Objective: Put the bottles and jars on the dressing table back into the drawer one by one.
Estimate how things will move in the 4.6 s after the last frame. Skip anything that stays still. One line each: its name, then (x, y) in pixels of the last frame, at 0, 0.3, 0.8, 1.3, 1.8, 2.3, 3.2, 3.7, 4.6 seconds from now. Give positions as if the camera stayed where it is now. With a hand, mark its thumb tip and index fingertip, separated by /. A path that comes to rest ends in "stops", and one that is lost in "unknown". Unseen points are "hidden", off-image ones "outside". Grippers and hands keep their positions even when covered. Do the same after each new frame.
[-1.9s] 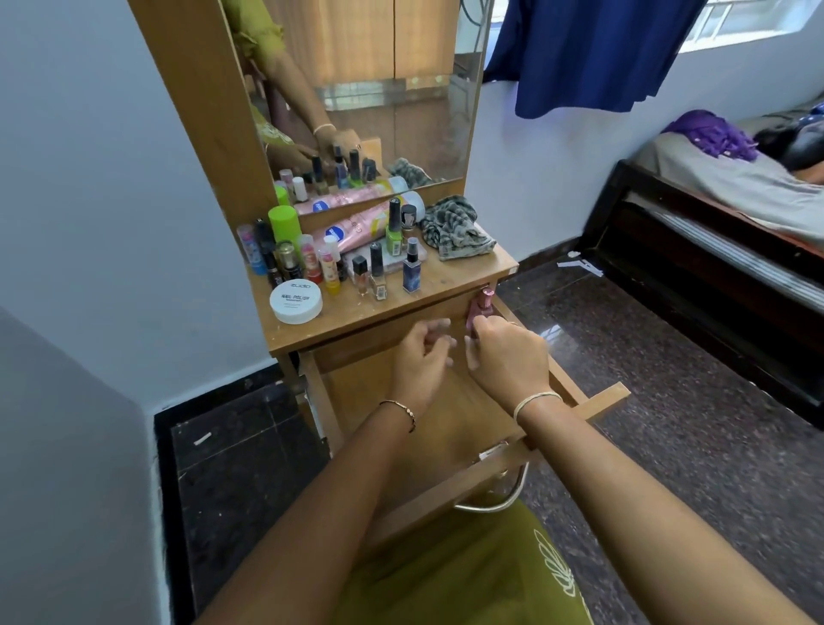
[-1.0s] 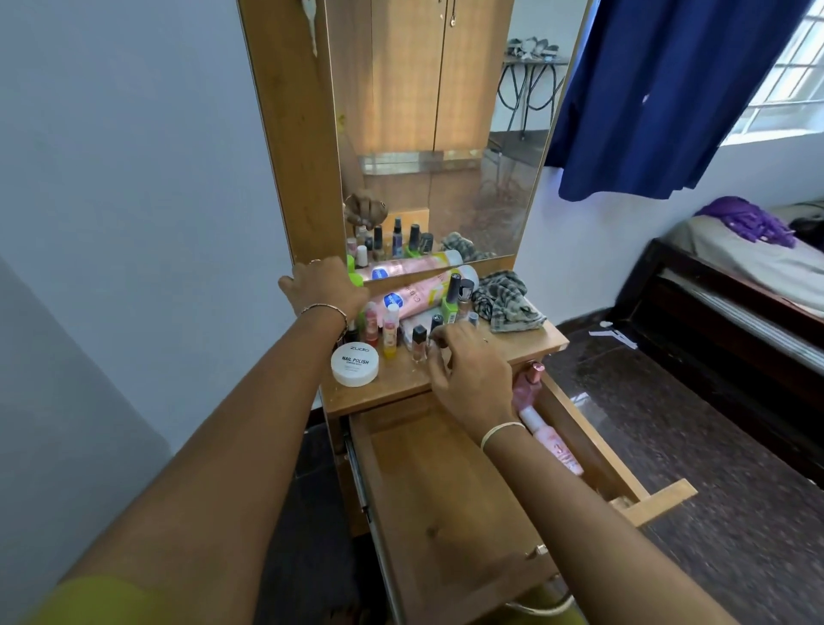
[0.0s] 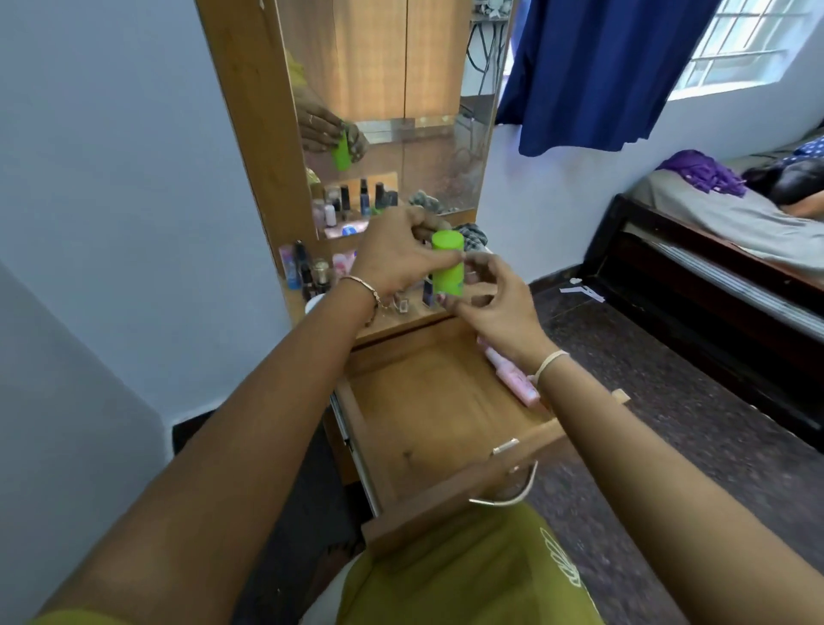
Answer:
lime green bottle: (447, 263) (512, 348) (550, 397) (555, 401) (543, 391) stops
blue nail polish bottle: (427, 291) (427, 291) (427, 291) (427, 291) (427, 291) (429, 286) (491, 324) (477, 332) hidden
grey nail polish bottle with tall black cap: (402, 303) (402, 303) (402, 303) (402, 303) (402, 303) (402, 291) (461, 340) (461, 329) hidden
left hand: (463, 255)/(448, 233) (517, 339)/(506, 317) (523, 410)/(529, 391) (530, 417)/(543, 399) (454, 317)/(459, 308) (400, 269)/(397, 256) (467, 322)/(456, 314) (466, 323)/(458, 317) (457, 313)/(449, 320)
right hand: (437, 295)/(458, 259) (503, 348)/(507, 312) (549, 403)/(542, 377) (550, 411)/(546, 383) (486, 306)/(482, 299) (432, 274)/(425, 257) (499, 313)/(500, 307) (490, 316)/(484, 311) (474, 301)/(479, 301)

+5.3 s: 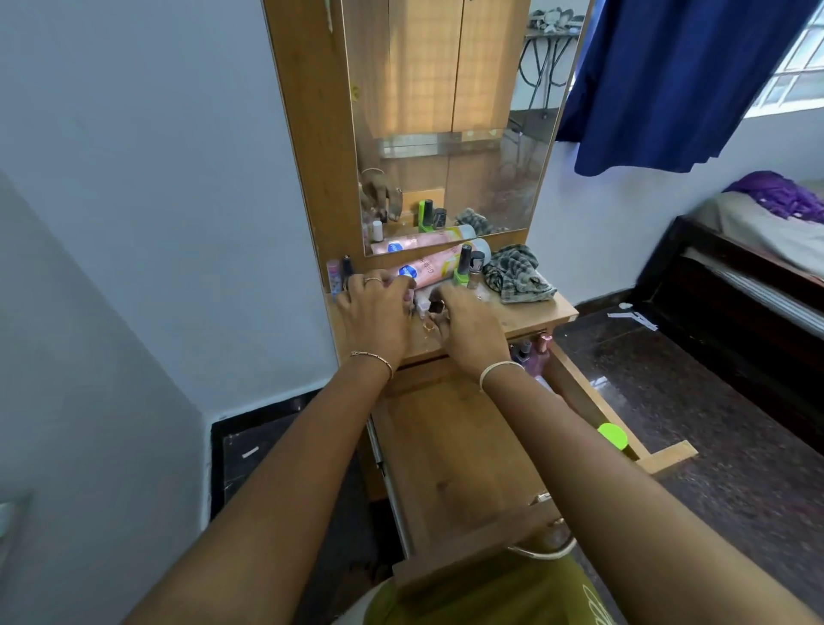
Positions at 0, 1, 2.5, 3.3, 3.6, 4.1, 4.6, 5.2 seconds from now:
peach nail polish bottle with black cap: (436, 313) (542, 377) (534, 373) hidden hidden hidden hidden hidden
dark nail polish bottle with white cap: (407, 295) (407, 295) (407, 295) (407, 295) (403, 300) (407, 299) (472, 312) (548, 387)
maroon nail polish bottle with black cap: (352, 301) (352, 301) (352, 301) hidden hidden hidden (421, 306) (517, 392)
left hand: (399, 297)/(401, 279) (508, 374)/(513, 363) (512, 366)/(520, 346) (345, 282)/(335, 262) (358, 293)/(346, 276) (350, 299)/(342, 285) (423, 303)/(413, 290) (522, 393)/(516, 375)
right hand: (443, 319)/(436, 305) (549, 372)/(544, 362) (543, 379)/(535, 367) (423, 297)/(413, 267) (412, 293)/(401, 271) (415, 291)/(409, 285) (479, 313)/(480, 290) (564, 391)/(548, 377)

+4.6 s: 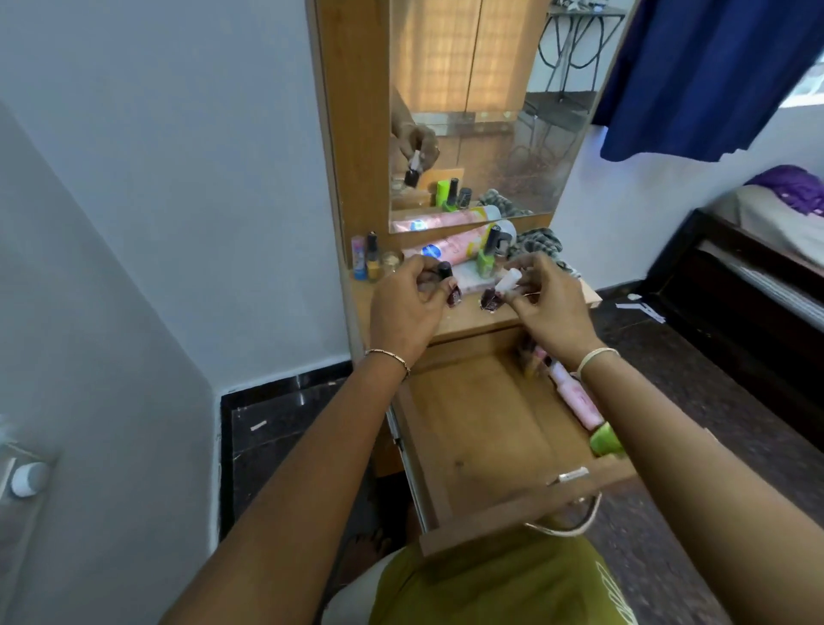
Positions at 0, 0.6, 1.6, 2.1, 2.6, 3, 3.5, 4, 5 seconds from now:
dark nail polish bottle with white cap: (500, 291) (568, 370) (553, 374) stops
maroon nail polish bottle with black cap: (449, 283) (537, 373) (541, 380) hidden hidden hidden hidden (538, 391) hidden
dark bottle with gold cap: (391, 263) (391, 263) (391, 263) (391, 263) (387, 264) (394, 263) (419, 243) (511, 351) (553, 391)
red lip balm with pink cap: (408, 270) (408, 270) (408, 270) (408, 270) (408, 270) (409, 271) (444, 267) (552, 364) (569, 386)
left hand: (452, 280)/(441, 267) (542, 374)/(537, 356) (547, 361)/(545, 349) (457, 291)/(458, 288) (391, 260)/(378, 238) (399, 260)/(386, 251) (429, 241)/(415, 234) (518, 349)/(503, 337) (556, 393)/(553, 374)
right hand: (506, 293)/(508, 269) (584, 374)/(569, 360) (571, 371)/(561, 357) (479, 311)/(477, 292) (416, 266)/(401, 236) (417, 272)/(405, 247) (457, 258)/(456, 234) (568, 361)/(563, 341) (572, 387)/(572, 377)

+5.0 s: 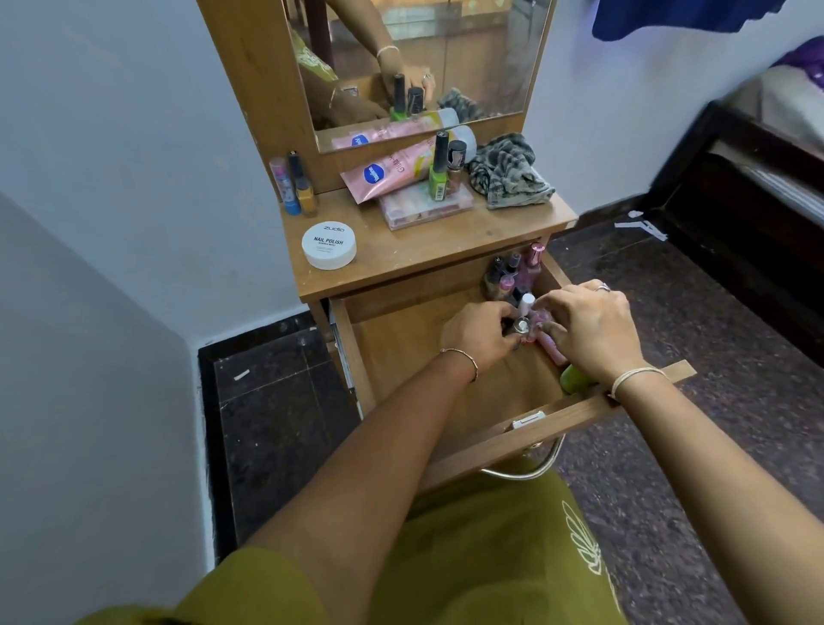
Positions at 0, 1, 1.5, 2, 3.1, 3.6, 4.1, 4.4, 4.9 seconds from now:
blue lip balm with lilac cap: (285, 186) (285, 186) (288, 184) (288, 181) (494, 313) (526, 352) (532, 344) (535, 344) (531, 353)
mustard yellow nail polish bottle: (303, 184) (303, 184) (303, 182) (311, 186) (548, 315) (552, 346) stops
left hand: (523, 331)/(521, 310) (332, 199)/(328, 192) (281, 183)/(267, 152) (290, 181)/(280, 161) (488, 313)/(494, 289) (528, 349)/(528, 336) (535, 346)/(536, 329) (535, 347)/(538, 325) (525, 339)/(525, 319)
right hand: (542, 324)/(542, 313) (401, 229)/(391, 209) (303, 184)/(287, 136) (318, 178)/(301, 155) (561, 314)/(550, 289) (561, 344)/(554, 325) (558, 342)/(553, 327) (557, 341)/(550, 324) (557, 346)/(556, 324)

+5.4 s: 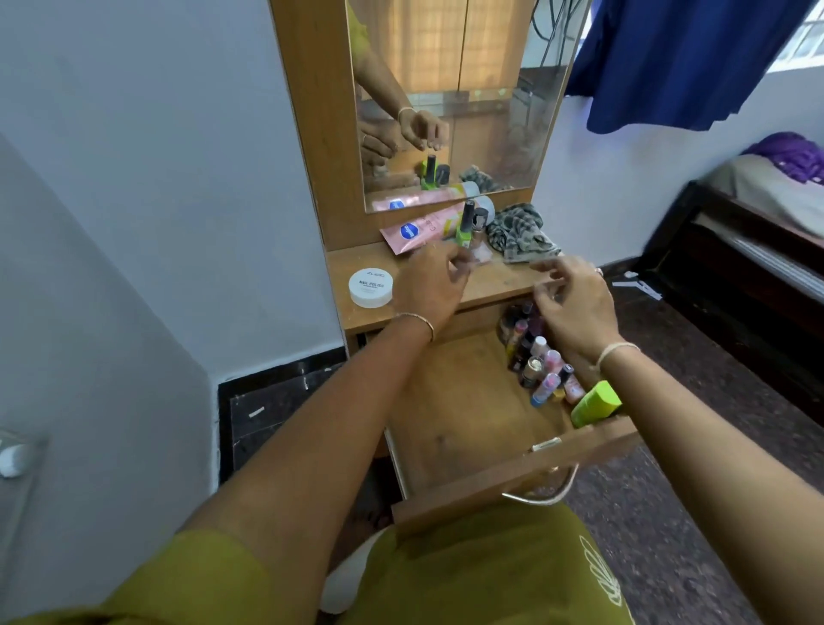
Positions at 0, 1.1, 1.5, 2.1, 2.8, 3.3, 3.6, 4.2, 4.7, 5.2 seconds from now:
green nail polish bottle: (465, 225) (469, 225) (490, 257) (530, 373) (552, 413) stops
rose brown nail polish bottle with wide cap: (479, 225) (488, 223) (522, 243) (580, 358) (572, 404) (573, 411) stops
left hand: (464, 264)/(471, 260) (470, 224)/(465, 212) (491, 242)/(478, 226) (537, 361)/(523, 344) (557, 409)/(552, 388) (562, 411)/(557, 390) (563, 412)/(561, 396) (561, 410)/(557, 392) (524, 356)/(520, 339) (409, 288)/(381, 258)
right hand: (538, 287)/(534, 271) (488, 227)/(485, 208) (531, 246)/(521, 222) (593, 365)/(576, 347) (576, 400)/(570, 379) (587, 402)/(563, 388) (591, 397)/(562, 390) (588, 405)/(563, 389) (547, 340)/(542, 328) (467, 267)/(462, 250)

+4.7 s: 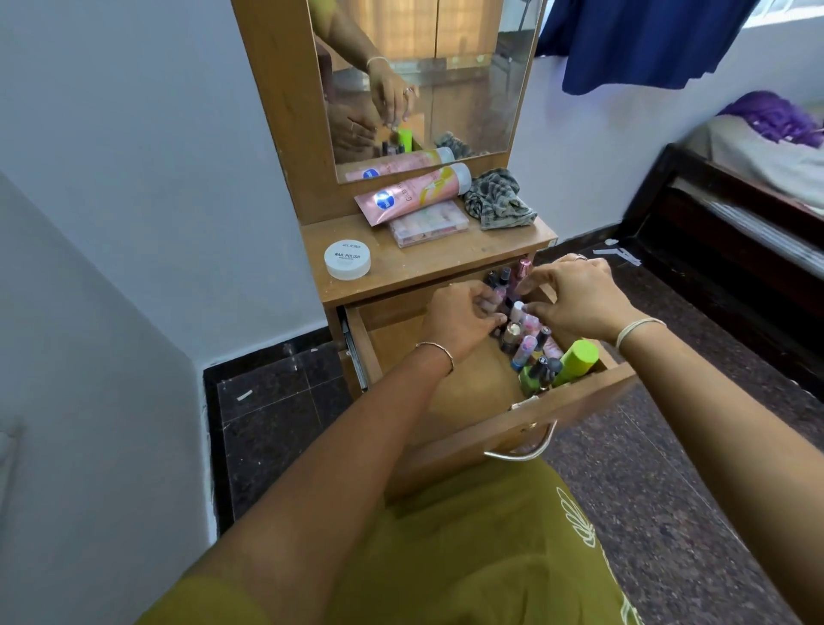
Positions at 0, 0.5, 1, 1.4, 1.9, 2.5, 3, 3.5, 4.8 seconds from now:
round white jar: (348, 259) (360, 251) (380, 257) (455, 294) (488, 375) (501, 391) stops
left hand: (501, 319)/(498, 303) (386, 258)/(356, 228) (403, 270)/(367, 229) (478, 317)/(445, 261) (471, 371)/(472, 360) (490, 381)/(485, 374) (484, 389)/(486, 373) (429, 284)/(434, 277) (403, 241)/(385, 217)
right hand: (523, 302)/(518, 291) (442, 234)/(437, 217) (412, 240)/(408, 236) (469, 288)/(463, 280) (499, 364)/(492, 346) (503, 369)/(492, 364) (508, 355)/(507, 356) (477, 282)/(471, 281) (459, 168)/(485, 158)

